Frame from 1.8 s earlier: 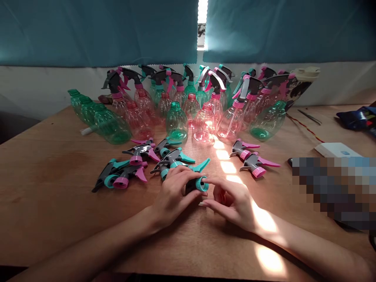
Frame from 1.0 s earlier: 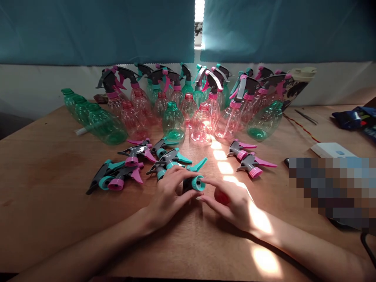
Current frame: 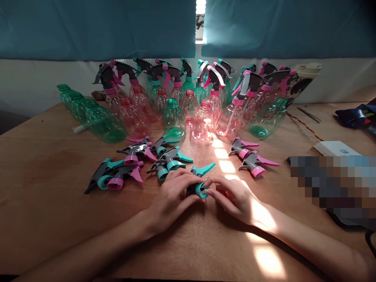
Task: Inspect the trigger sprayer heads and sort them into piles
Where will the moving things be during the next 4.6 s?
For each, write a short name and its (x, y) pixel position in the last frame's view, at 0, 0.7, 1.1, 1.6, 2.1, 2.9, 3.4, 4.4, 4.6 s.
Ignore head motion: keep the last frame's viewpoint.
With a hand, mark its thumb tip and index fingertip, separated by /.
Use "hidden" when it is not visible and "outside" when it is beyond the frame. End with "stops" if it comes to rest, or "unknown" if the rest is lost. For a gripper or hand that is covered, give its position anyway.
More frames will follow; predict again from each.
teal and gray sprayer head: (197, 184) (202, 189) (201, 189) (200, 187) (199, 189) stops
left hand: (202, 196)/(205, 184) (209, 202)/(210, 187) (207, 203)/(209, 187) (207, 202)/(206, 184) (206, 205)/(207, 186) (205, 204)/(209, 187) (204, 203)/(210, 184) (209, 209)/(214, 192) (208, 207)/(212, 190)
right hand: (208, 194)/(203, 187) (215, 191)/(212, 196) (224, 193)/(219, 195) (214, 202)/(208, 199) (215, 201)/(208, 191) (210, 204)/(205, 194) (214, 200)/(207, 193) (213, 204)/(206, 203) (212, 201)/(206, 197)

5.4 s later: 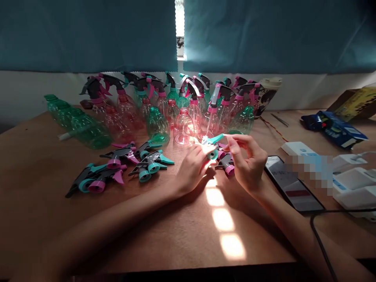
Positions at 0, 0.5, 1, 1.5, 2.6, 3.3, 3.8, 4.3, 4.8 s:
teal and gray sprayer head: (212, 148) (234, 147) (234, 147) (234, 147) (232, 151) stops
teal and gray sprayer head: (154, 160) (154, 160) (154, 160) hidden (177, 174) (181, 179) (182, 177) (177, 170) (177, 171)
pink and gray sprayer head: (216, 150) (216, 150) (216, 152) (223, 155) stops
left hand: (213, 160)/(217, 152) (178, 170)/(189, 172) (142, 167)/(157, 166) unknown
right hand: (231, 142)/(226, 140) (204, 164)/(200, 158) (205, 163)/(215, 144) (217, 160)/(228, 153) (180, 195)/(183, 178) (189, 181)/(188, 185) (195, 176)/(194, 184) (194, 170)/(195, 175) (191, 187)/(196, 182)

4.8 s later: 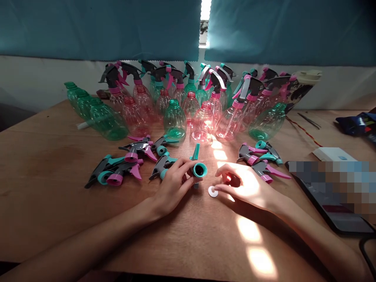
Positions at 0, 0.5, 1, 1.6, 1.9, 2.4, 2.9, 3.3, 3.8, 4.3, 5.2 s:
teal and gray sprayer head: (198, 168) (199, 170) (205, 180) (205, 180) (206, 180) (207, 181) (205, 181) (206, 180) (208, 170) (252, 154) (243, 151)
teal and gray sprayer head: (163, 165) (163, 165) (163, 165) (163, 165) (163, 165) (163, 165) (163, 165) (163, 165) (163, 165) (163, 165) (171, 167)
left hand: (198, 176)/(204, 168) (198, 177)/(205, 169) (204, 190)/(215, 179) (204, 191)/(216, 179) (204, 191)/(218, 178) (206, 190)/(220, 174) (204, 190)/(214, 182) (203, 189)/(213, 179) (210, 180)/(216, 165) (250, 160)/(264, 154) (176, 182)/(182, 172)
right hand: (214, 187)/(217, 182) (210, 193)/(215, 191) (217, 195)/(205, 189) (220, 192)/(215, 168) (218, 192)/(213, 167) (217, 192)/(217, 161) (217, 192)/(211, 170) (219, 188)/(208, 178) (254, 157)/(267, 149) (275, 143)/(286, 139) (213, 182)/(211, 181)

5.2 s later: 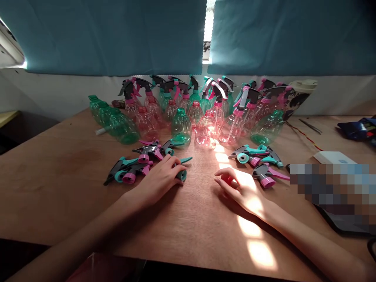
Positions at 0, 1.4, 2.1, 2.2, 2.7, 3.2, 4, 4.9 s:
teal and gray sprayer head: (179, 168) (204, 174) (205, 174) (206, 175) (206, 175) (207, 175) (205, 177) (203, 175)
left hand: (184, 181)/(188, 172) (206, 185)/(212, 178) (206, 186)/(213, 178) (207, 187)/(213, 180) (208, 187)/(214, 180) (210, 188)/(217, 180) (213, 192)/(216, 183) (207, 187)/(211, 177)
right hand: (217, 181)/(215, 180) (210, 193)/(209, 179) (210, 195)/(206, 177) (210, 195)/(206, 177) (209, 194)/(205, 182) (211, 193)/(214, 194) (213, 188)/(214, 198) (221, 172)/(217, 181)

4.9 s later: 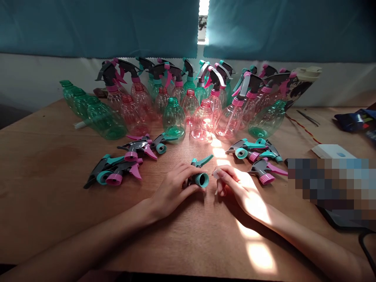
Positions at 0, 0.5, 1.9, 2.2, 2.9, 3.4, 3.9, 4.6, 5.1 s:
teal and gray sprayer head: (198, 174) (204, 179) (202, 180) (202, 181) (202, 179) (201, 178) (203, 179) (227, 150) (256, 146)
left hand: (203, 188)/(207, 177) (206, 192)/(212, 181) (206, 194)/(213, 180) (207, 194)/(214, 182) (207, 192)/(214, 179) (208, 191)/(212, 178) (209, 195)/(213, 182) (227, 163)/(232, 153) (251, 158)/(260, 145)
right hand: (218, 171)/(214, 181) (211, 187)/(208, 175) (214, 196)/(209, 186) (213, 196)/(207, 186) (214, 192)/(209, 182) (214, 191)/(207, 182) (212, 193)/(206, 183) (224, 207)/(224, 201) (227, 208)/(225, 199)

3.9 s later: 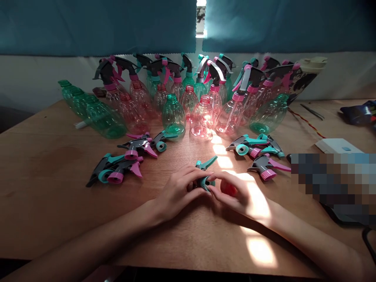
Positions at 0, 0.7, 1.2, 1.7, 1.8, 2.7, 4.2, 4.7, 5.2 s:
teal and gray sprayer head: (244, 144) (244, 144) hidden hidden hidden (217, 153) (232, 173) stops
teal and gray sprayer head: (203, 176) (226, 147) (257, 142) (243, 148) (240, 148) (233, 147) (241, 154) stops
pink and gray sprayer head: (137, 146) (137, 146) (137, 146) (137, 146) (137, 146) (137, 146) (126, 153) (176, 182) (183, 181)
left hand: (209, 191)/(213, 179) (227, 160)/(232, 150) (251, 154)/(261, 141) (232, 167)/(233, 170) (229, 169)/(231, 171) (228, 176)/(222, 167) (133, 161)/(135, 149) (185, 187)/(181, 178) (194, 192)/(193, 177)
right hand: (212, 190)/(206, 181) (223, 204)/(223, 197) (226, 205)/(224, 196) (243, 147)/(241, 139) (239, 146)/(238, 135) (236, 155)/(240, 149) (204, 170)/(203, 164) (223, 179)/(221, 179) (195, 191)/(188, 182)

